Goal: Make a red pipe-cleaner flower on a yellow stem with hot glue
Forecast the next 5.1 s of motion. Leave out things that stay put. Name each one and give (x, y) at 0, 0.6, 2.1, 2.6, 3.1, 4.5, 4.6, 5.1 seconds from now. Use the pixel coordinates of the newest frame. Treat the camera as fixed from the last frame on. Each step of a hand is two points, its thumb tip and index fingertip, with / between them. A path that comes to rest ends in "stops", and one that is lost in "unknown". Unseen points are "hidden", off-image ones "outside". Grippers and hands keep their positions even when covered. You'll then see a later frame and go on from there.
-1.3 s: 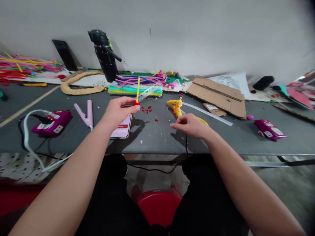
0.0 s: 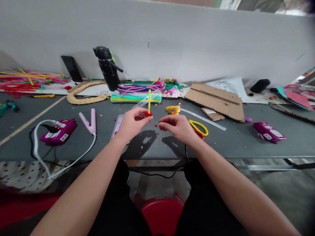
red pipe-cleaner flower with yellow stem: (149, 108) (155, 109) (157, 110) (159, 111) (160, 112) (159, 109) (158, 108) (149, 104)
left hand: (155, 118)/(150, 113) (163, 119)/(158, 114) (160, 118)/(160, 113) (162, 120)/(159, 113) (161, 120)/(159, 113) (161, 118)/(159, 111) (160, 118)/(160, 111) (151, 113)/(152, 110)
right hand: (159, 124)/(159, 124) (159, 124)/(159, 127) (162, 117)/(163, 118) (162, 116)/(163, 119) (161, 118)/(163, 122) (164, 113)/(168, 125) (164, 113)/(167, 125) (162, 115)/(165, 125)

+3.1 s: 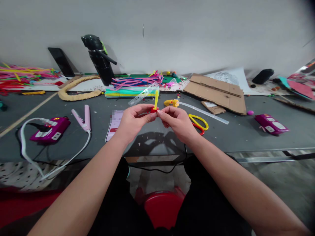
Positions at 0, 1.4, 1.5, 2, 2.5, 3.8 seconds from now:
red pipe-cleaner flower with yellow stem: (156, 106) (155, 102) (154, 101) (143, 98) (123, 96) (146, 99)
left hand: (158, 115)/(155, 107) (157, 113)/(156, 106) (156, 113)/(156, 105) (147, 107)/(147, 104) (126, 103)/(127, 101) (150, 106)/(151, 103)
right hand: (157, 112)/(160, 117) (161, 107)/(165, 120) (160, 107)/(164, 120) (158, 109)/(162, 120) (146, 111)/(144, 112) (150, 117)/(152, 118)

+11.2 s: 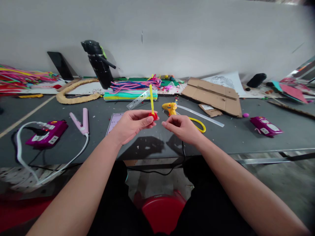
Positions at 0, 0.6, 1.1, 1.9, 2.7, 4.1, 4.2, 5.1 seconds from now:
yellow hot glue gun: (171, 108) (171, 110) (173, 103) (176, 116) stops
left hand: (155, 119)/(156, 113) (155, 120)/(157, 112) (154, 124)/(156, 116) (149, 115)/(150, 112) stops
right hand: (161, 124)/(168, 130) (170, 117)/(177, 118) (170, 112)/(172, 110) (164, 123)/(168, 127) (165, 123)/(169, 127) stops

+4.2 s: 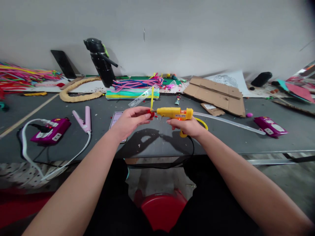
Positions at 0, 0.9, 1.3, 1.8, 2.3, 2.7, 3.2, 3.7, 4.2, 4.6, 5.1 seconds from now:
red pipe-cleaner flower with yellow stem: (152, 108) (151, 107) (152, 107) (152, 107) (151, 107) (139, 100) (121, 100) (116, 102) (124, 104) (128, 104) (141, 105)
yellow hot glue gun: (178, 114) (178, 115) (178, 115) (178, 114) (180, 113) (175, 111) (171, 109) stops
left hand: (152, 115)/(153, 110) (152, 115)/(153, 110) (151, 115)/(152, 109) (151, 115)/(151, 110) (151, 115)/(150, 111) (140, 108)/(139, 104) (121, 107)/(121, 103) (115, 110)/(116, 107) (122, 112)/(122, 107) (126, 111)/(126, 107) (141, 114)/(141, 108)

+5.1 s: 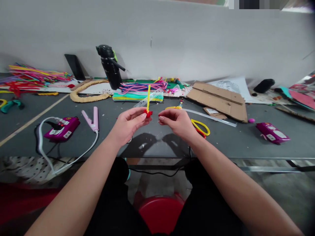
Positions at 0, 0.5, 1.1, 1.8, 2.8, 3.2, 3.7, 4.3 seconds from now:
red pipe-cleaner flower with yellow stem: (148, 108) (158, 108) (158, 108) (158, 108) (160, 109) (160, 109) (160, 109) (158, 108)
left hand: (148, 116)/(148, 110) (157, 116)/(156, 111) (159, 118)/(156, 112) (158, 114)/(157, 111) (159, 117)/(158, 112) (159, 117)/(158, 112) stops
right hand: (159, 118)/(159, 116) (160, 117)/(163, 120) (158, 120)/(160, 123) (163, 114)/(162, 117) (159, 115)/(162, 120) (160, 115)/(162, 120) (159, 115)/(161, 121) (162, 113)/(166, 123)

